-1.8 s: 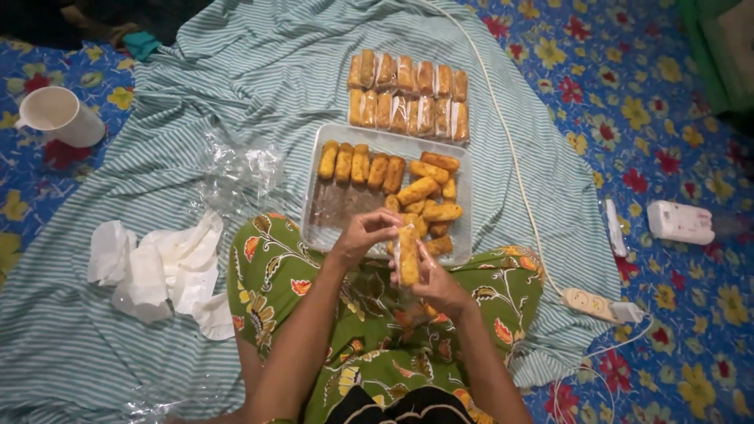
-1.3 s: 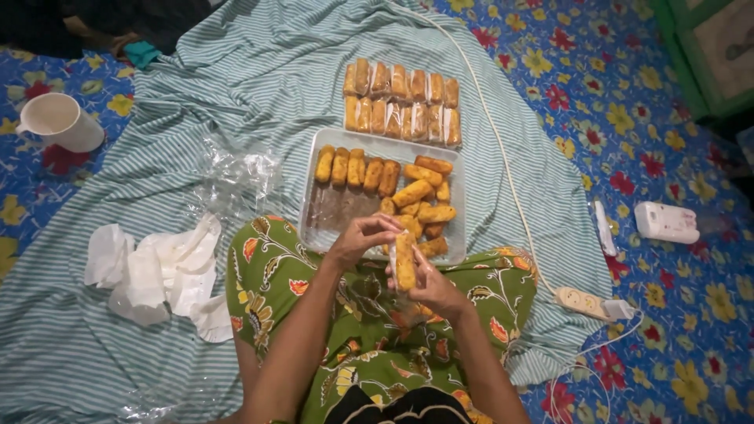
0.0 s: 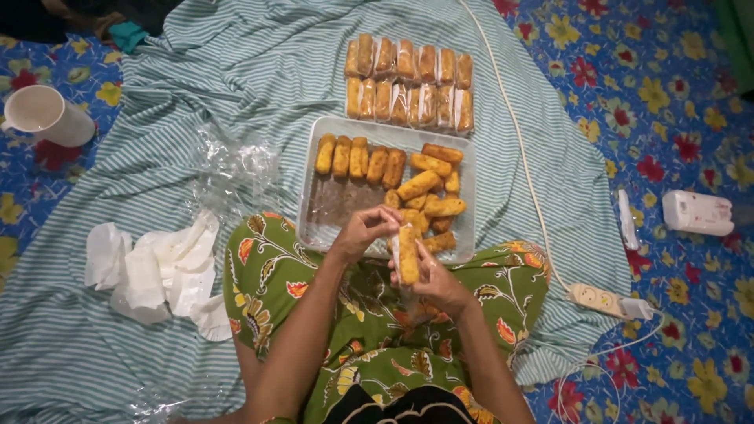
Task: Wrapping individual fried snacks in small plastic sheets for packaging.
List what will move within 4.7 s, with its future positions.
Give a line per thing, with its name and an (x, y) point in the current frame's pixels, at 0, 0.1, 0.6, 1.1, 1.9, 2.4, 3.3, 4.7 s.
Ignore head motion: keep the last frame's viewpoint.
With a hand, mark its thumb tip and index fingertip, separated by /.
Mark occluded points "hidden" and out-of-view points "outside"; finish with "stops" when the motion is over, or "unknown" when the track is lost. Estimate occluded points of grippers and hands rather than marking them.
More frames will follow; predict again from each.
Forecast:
left hand: (399, 230)/(398, 226) (397, 229)/(395, 227) (397, 227)/(398, 218) (393, 228)/(390, 228) (393, 224)/(391, 226) (401, 223)/(400, 217) (398, 229)/(399, 221) (396, 225)/(398, 210)

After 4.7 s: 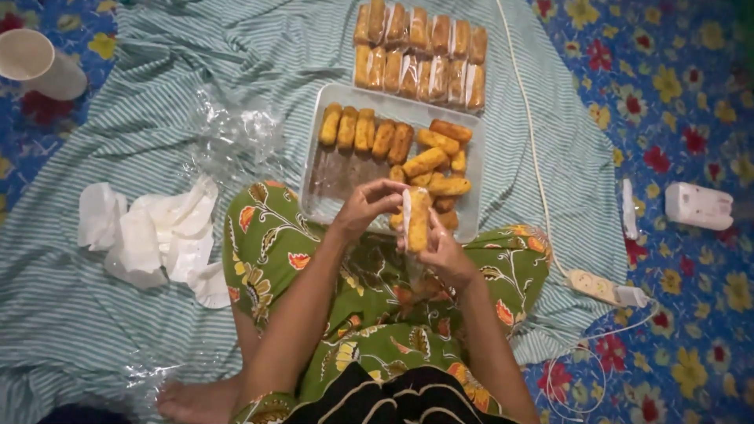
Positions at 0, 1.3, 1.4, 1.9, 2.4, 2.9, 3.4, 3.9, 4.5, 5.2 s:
fried snack in clear plastic wrapper: (417, 220) (445, 194) (446, 195) (444, 197) (441, 197) (439, 198) (434, 202) (433, 206) (420, 213) (425, 213)
left hand: (404, 199)/(407, 184) (420, 230)/(419, 220) (420, 230)/(419, 221) (421, 231)/(421, 223) (423, 214)/(419, 216) (423, 212)/(416, 211) (419, 208)/(405, 213) (417, 206)/(405, 212) (409, 193)/(406, 175) (417, 202)/(421, 186)
right hand: (409, 264)/(424, 204) (421, 226)/(452, 184) (420, 226)/(450, 186) (448, 202)/(450, 184) (441, 201)/(439, 192) (438, 201)/(437, 191) (435, 210)/(437, 191) (429, 213)/(433, 191) (405, 246)/(424, 203) (414, 243)/(421, 198)

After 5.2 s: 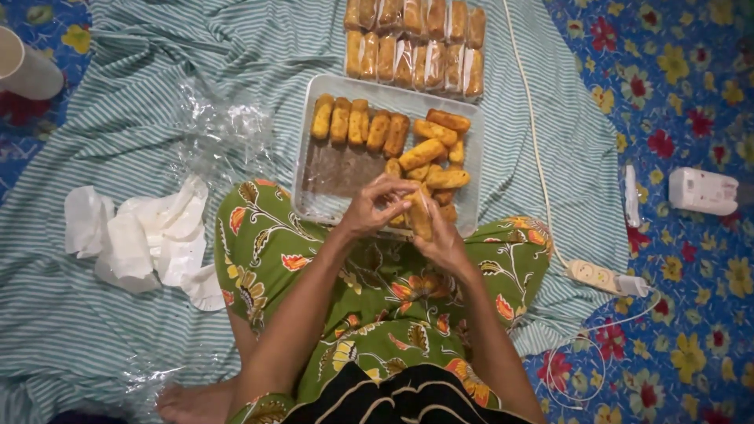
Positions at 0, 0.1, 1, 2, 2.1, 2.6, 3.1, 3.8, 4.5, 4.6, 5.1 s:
fried snack in clear plastic wrapper: (419, 213) (419, 214) (402, 218) (402, 226) (407, 224) (415, 218) (415, 219) (415, 216) (409, 219) (414, 215) (414, 215)
left hand: (411, 203)/(414, 186) (411, 204)/(412, 189) (395, 192)/(394, 199) (394, 193)/(397, 189) (390, 187)/(396, 185) (403, 200)/(403, 194) (403, 207)/(404, 193) (406, 233)/(399, 178) (391, 178)/(398, 174) (405, 196)/(402, 169) (407, 197)/(406, 182)
right hand: (409, 244)/(415, 197) (413, 244)/(418, 199) (412, 247)/(403, 199) (409, 268)/(408, 217) (406, 263)/(409, 210) (406, 254)/(417, 207) (413, 257)/(420, 213) (403, 262)/(414, 211) (401, 263)/(410, 214) (405, 258)/(415, 211) (404, 258)/(417, 209)

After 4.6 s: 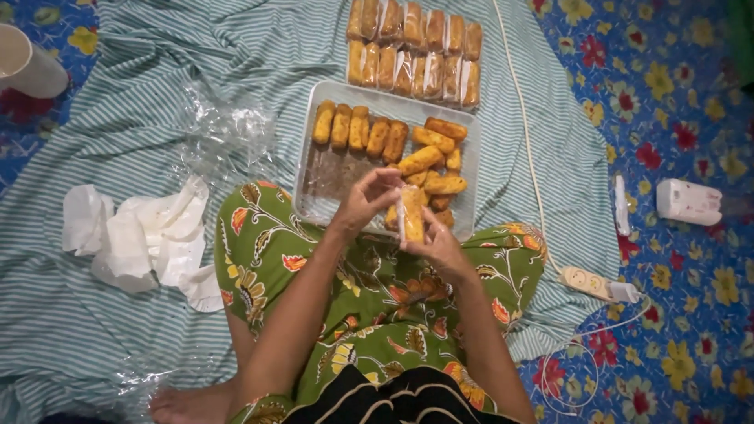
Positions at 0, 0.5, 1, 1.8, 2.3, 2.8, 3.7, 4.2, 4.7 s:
left hand: (403, 198)/(400, 172) (405, 198)/(405, 184) (411, 224)/(403, 178) (407, 218)/(398, 176) (400, 193)/(402, 173) (410, 217)/(401, 175) (405, 218)/(401, 185) (388, 188)/(394, 183) (398, 196)/(401, 181)
right hand: (402, 260)/(412, 213) (401, 259)/(414, 212) (403, 245)/(435, 199) (398, 244)/(425, 198) (402, 246)/(413, 208) (402, 246)/(414, 210) (400, 254)/(411, 216) (401, 248)/(411, 214) (412, 235)/(416, 209)

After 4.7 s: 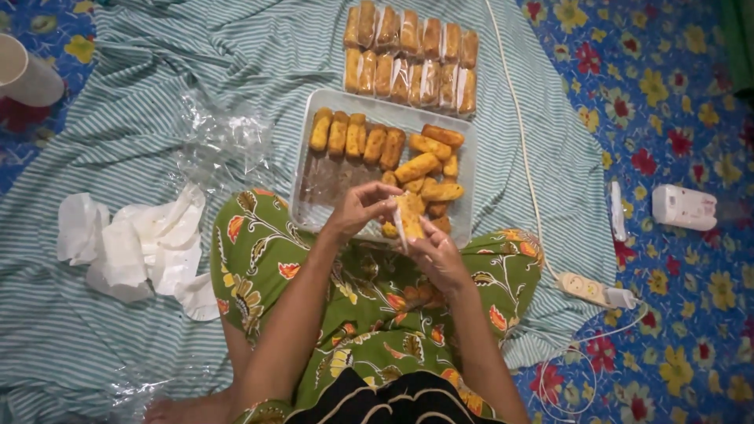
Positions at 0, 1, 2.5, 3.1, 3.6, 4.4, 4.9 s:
left hand: (396, 205)/(400, 189) (399, 211)/(400, 195) (390, 197)/(388, 188) (388, 188)/(388, 189) (401, 218)/(399, 199) (378, 191)/(379, 192) (392, 202)/(389, 197)
right hand: (410, 243)/(414, 217) (411, 249)/(411, 223) (409, 247)/(408, 224) (410, 247)/(409, 223) (405, 251)/(411, 223) (401, 257)/(406, 229) (406, 248)/(407, 225)

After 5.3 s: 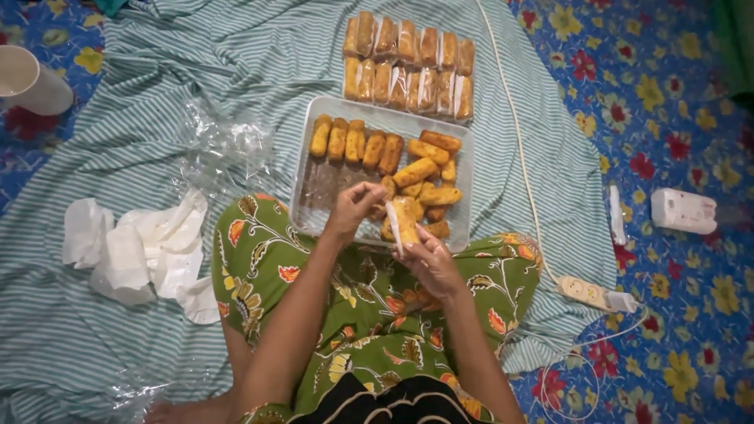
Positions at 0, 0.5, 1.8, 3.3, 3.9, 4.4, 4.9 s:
fried snack in clear plastic wrapper: (403, 225) (405, 226) (403, 236) (398, 239) (393, 244) (393, 251) (397, 238)
left hand: (384, 190)/(383, 192) (390, 200)/(390, 197) (391, 209)/(389, 207) (399, 209)/(385, 211) (385, 202)/(385, 203) (384, 219)/(395, 213) (379, 197)/(385, 194)
right hand: (409, 247)/(410, 224) (410, 250)/(409, 226) (404, 259)/(403, 233) (393, 264)/(404, 221) (391, 278)/(399, 233) (389, 281)/(394, 240) (405, 266)/(405, 233)

